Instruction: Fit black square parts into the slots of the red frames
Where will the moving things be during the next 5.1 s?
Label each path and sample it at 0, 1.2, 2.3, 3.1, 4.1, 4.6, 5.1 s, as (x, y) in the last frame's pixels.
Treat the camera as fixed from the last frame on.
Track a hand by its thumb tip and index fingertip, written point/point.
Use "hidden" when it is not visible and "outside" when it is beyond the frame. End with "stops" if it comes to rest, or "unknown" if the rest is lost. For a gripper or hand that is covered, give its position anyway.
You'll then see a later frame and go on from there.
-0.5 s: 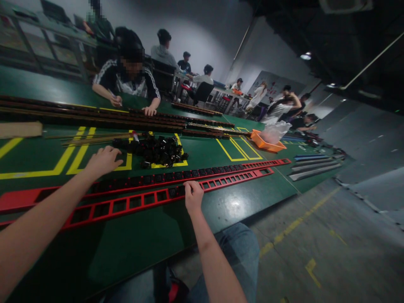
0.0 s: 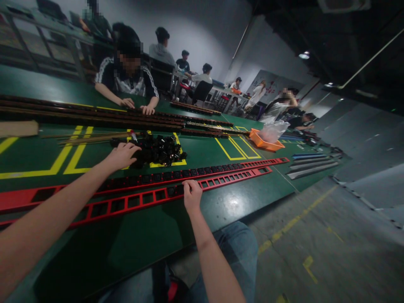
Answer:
black square part: hidden (109, 161) (85, 178) (88, 184) (95, 184) hidden hidden

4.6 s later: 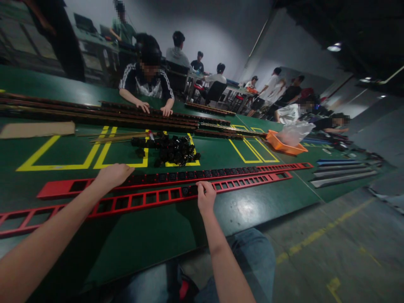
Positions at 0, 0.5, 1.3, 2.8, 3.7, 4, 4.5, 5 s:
black square part: hidden hidden (136, 154) (98, 180) (102, 177) (105, 176) hidden hidden
left hand: (134, 169)/(128, 176) (135, 169)/(129, 177) (139, 159)/(140, 154) (104, 177)/(102, 181) (108, 177)/(104, 177) (111, 175)/(108, 175) (104, 170)/(102, 178) (106, 171)/(103, 176)

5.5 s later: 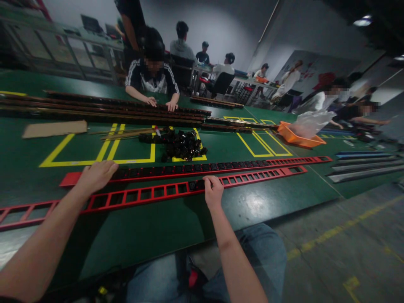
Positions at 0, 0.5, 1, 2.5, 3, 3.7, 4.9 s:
black square part: (164, 158) (164, 158) (168, 159) (168, 170) (169, 170) hidden hidden
black square part: hidden hidden hidden hidden hidden (164, 148) (86, 168)
left hand: (118, 165)/(117, 172) (161, 158)/(158, 152) (170, 162)/(168, 156) (171, 172)/(173, 166) (172, 172)/(172, 156) (162, 154)/(166, 148) (93, 172)/(92, 162)

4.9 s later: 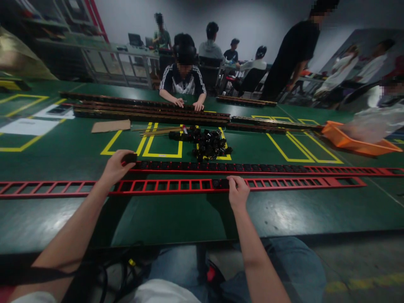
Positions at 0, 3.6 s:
left hand: (135, 162)/(134, 154) (148, 171)/(149, 162)

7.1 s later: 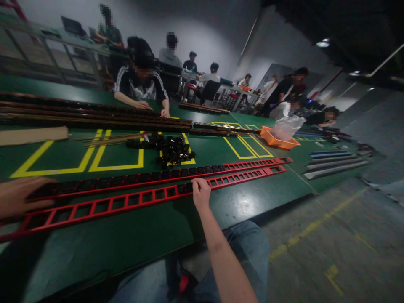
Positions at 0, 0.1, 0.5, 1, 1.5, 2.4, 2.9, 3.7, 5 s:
long red slotted frame: hidden hidden (152, 177) (113, 182) (118, 184) (111, 187) (110, 186) (115, 186) (115, 186)
black square part: hidden hidden hidden hidden hidden hidden hidden (172, 166) (152, 176)
right hand: (195, 181)/(190, 183) (194, 181)/(190, 183) (194, 179)/(191, 180) (194, 181)/(189, 182) (194, 181)/(190, 183) (194, 182)/(189, 185) (195, 181)/(189, 183) (172, 167)/(169, 162) (155, 179)/(149, 170)

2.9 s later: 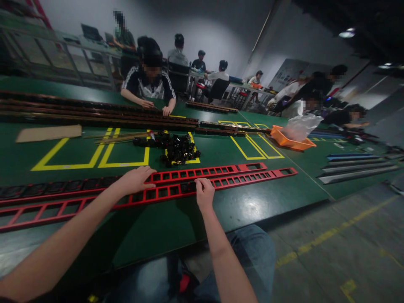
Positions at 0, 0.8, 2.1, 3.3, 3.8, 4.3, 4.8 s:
black square part: hidden (176, 165) (157, 174) (154, 176) (154, 175) (156, 174) (157, 173)
left hand: (153, 184)/(154, 173) (157, 181)/(156, 175) (149, 178)/(158, 169) stops
right hand: (199, 181)/(194, 183) (176, 166)/(174, 161) (160, 177)/(155, 168) (155, 176)/(154, 172) (155, 175)/(154, 170) (154, 176)/(155, 170) (156, 175)/(158, 168)

